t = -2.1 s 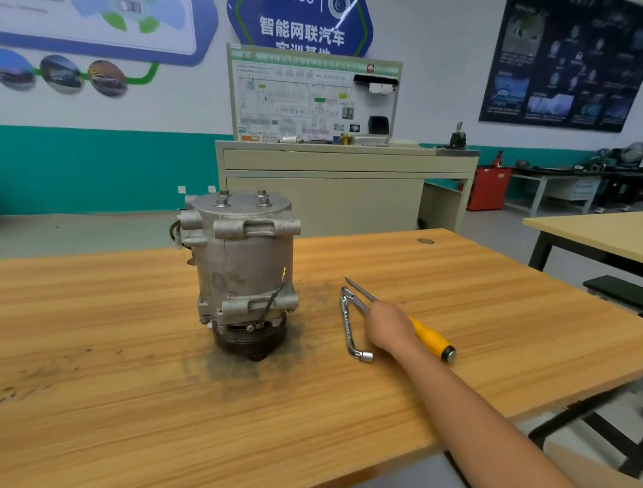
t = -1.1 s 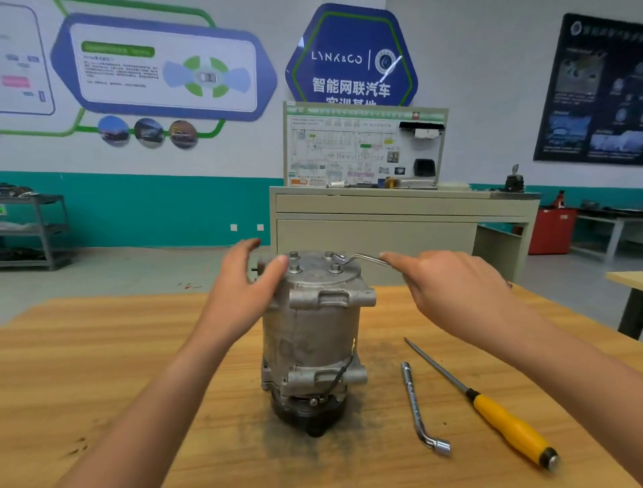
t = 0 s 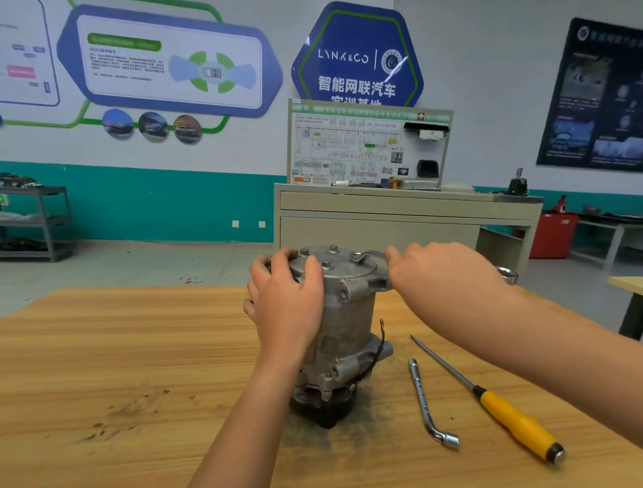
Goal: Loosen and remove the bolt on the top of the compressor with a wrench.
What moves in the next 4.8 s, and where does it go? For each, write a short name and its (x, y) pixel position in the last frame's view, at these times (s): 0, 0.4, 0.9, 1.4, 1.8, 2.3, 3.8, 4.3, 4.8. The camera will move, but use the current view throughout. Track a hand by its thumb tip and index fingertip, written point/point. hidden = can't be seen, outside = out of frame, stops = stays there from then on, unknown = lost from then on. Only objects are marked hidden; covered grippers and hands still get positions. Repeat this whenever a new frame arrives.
silver double-ended ring wrench: (434, 264) (435, 261) (381, 240) (283, 244) (440, 270) hidden (432, 285) (344, 235) (354, 282)
grey metal compressor: (332, 332) (330, 332) (325, 332) (327, 339) (325, 334) (324, 336) (322, 333) (323, 335) (318, 334)
steel hex bolt: (357, 259) (357, 259) (353, 264) (352, 263) (350, 262) hidden (362, 261) (340, 263) hidden
left hand: (307, 256)/(296, 250) (306, 255)/(300, 249) (281, 252)/(299, 243) (273, 264)/(283, 254) (275, 255)/(295, 242) (275, 253)/(296, 245) (274, 256)/(296, 244) (274, 254)/(297, 242) (279, 261)/(294, 246)
right hand: (417, 269)/(393, 262) (402, 265)/(392, 257) (375, 227)/(368, 240) (189, 264)/(217, 220) (508, 254)/(484, 250) (253, 219)/(277, 218) (433, 270)/(396, 284) (314, 214)/(322, 215) (306, 301)/(312, 279)

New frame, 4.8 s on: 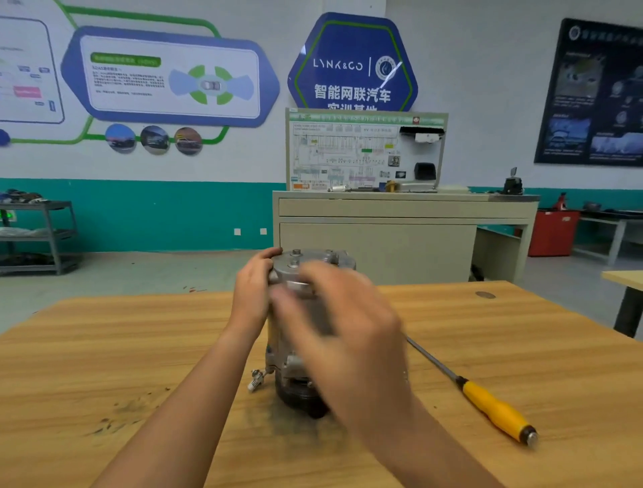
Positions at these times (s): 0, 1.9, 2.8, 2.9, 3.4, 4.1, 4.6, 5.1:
silver double-ended ring wrench: (316, 277) (274, 257) (265, 247) (281, 259) (345, 234) (405, 256) (270, 245) (391, 241)
steel hex bolt: hidden (322, 257) (330, 260) (325, 258) (334, 264) stops
left hand: (267, 265)/(281, 251) (258, 260)/(280, 255) (252, 260)/(280, 260) (252, 264)/(274, 256) (265, 260)/(286, 247) stops
right hand: (273, 293)/(282, 276) (193, 274)/(196, 247) (207, 238)/(217, 241) (233, 264)/(244, 276) (345, 221)/(347, 224) (427, 230)/(412, 240) (214, 239)/(208, 249) (416, 226)/(420, 220)

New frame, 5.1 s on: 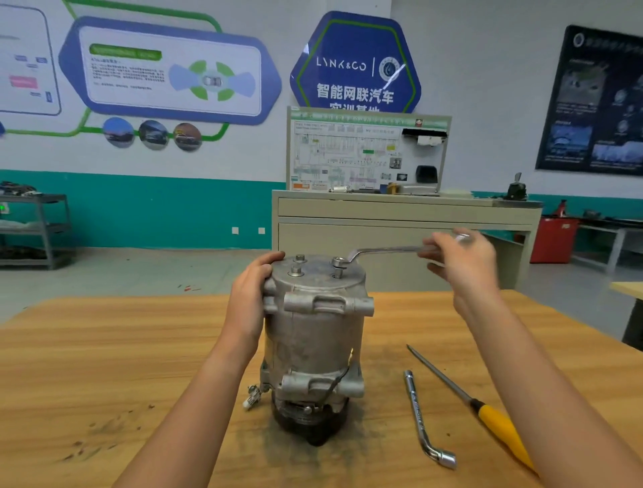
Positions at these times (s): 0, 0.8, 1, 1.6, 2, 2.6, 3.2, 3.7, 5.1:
silver double-ended ring wrench: (404, 249) (407, 283) (411, 254) (277, 246) (399, 286) (451, 233) (449, 256) (380, 255) (380, 267)
steel hex bolt: (340, 269) (329, 267) (339, 267) (348, 270) (359, 275) (319, 225) (288, 187) (116, 406) hidden
left hand: (265, 268)/(288, 255) (266, 265)/(288, 252) (266, 267)/(290, 252) (262, 261)/(286, 262) (268, 261)/(284, 247) (350, 263)/(348, 248) (283, 187)/(288, 178) (114, 420)/(125, 410) (291, 256)/(282, 228)
right hand: (434, 233)/(437, 226) (421, 276)/(413, 266) (450, 243)/(448, 227) (255, 229)/(251, 228) (377, 277)/(374, 270) (449, 225)/(450, 224) (449, 248)/(452, 247) (372, 245)/(374, 246) (421, 238)/(423, 232)

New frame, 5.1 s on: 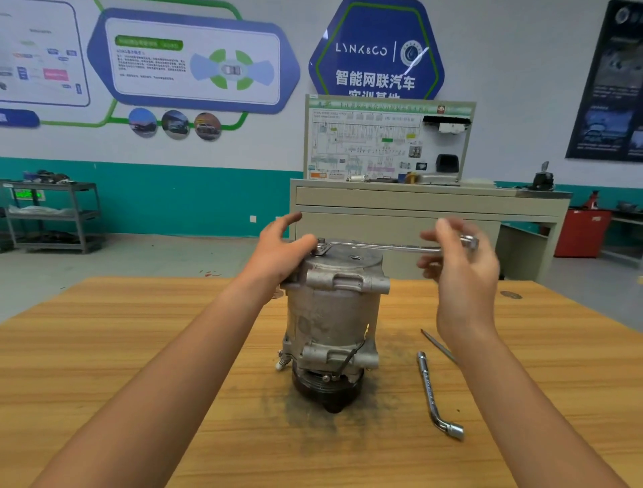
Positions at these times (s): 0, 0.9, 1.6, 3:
left hand: (312, 238)/(303, 212) (291, 239)/(294, 229) (285, 242)/(293, 228) (287, 246)/(289, 233)
right hand: (436, 221)/(438, 215) (441, 235)/(447, 212) (436, 217)/(433, 212) (420, 236)/(423, 219)

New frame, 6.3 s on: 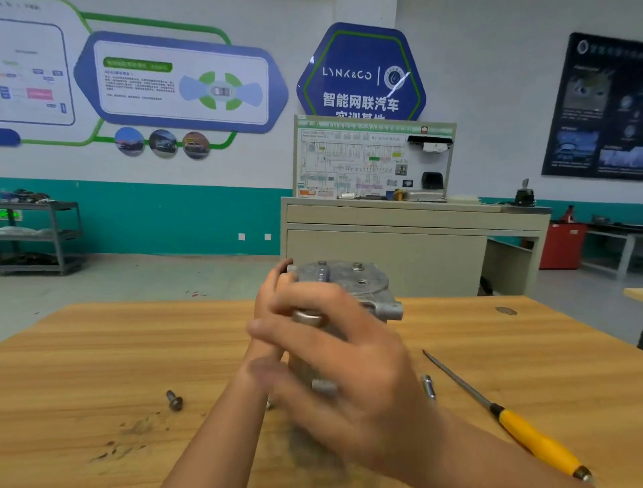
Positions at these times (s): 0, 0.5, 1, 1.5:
silver double-ended ring wrench: hidden (332, 243) (336, 291) (335, 245)

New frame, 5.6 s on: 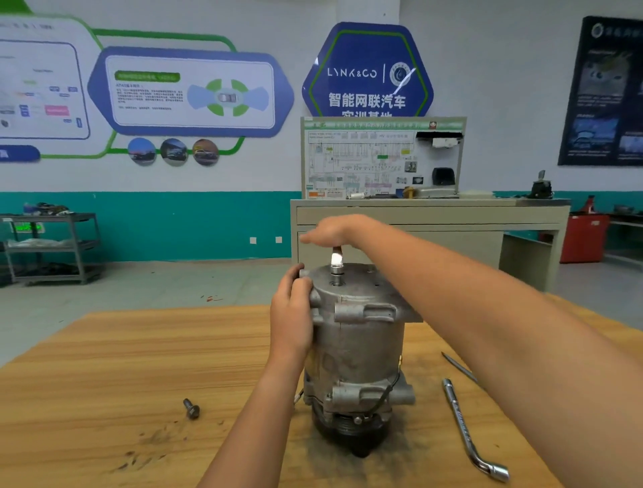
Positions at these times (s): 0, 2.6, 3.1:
silver double-ended ring wrench: (337, 247) (401, 292) (396, 253)
left hand: (303, 276)/(309, 259) (301, 273)/(311, 257) (341, 270)/(346, 273)
right hand: (303, 238)/(313, 233) (381, 292)/(369, 252) (415, 249)/(411, 243)

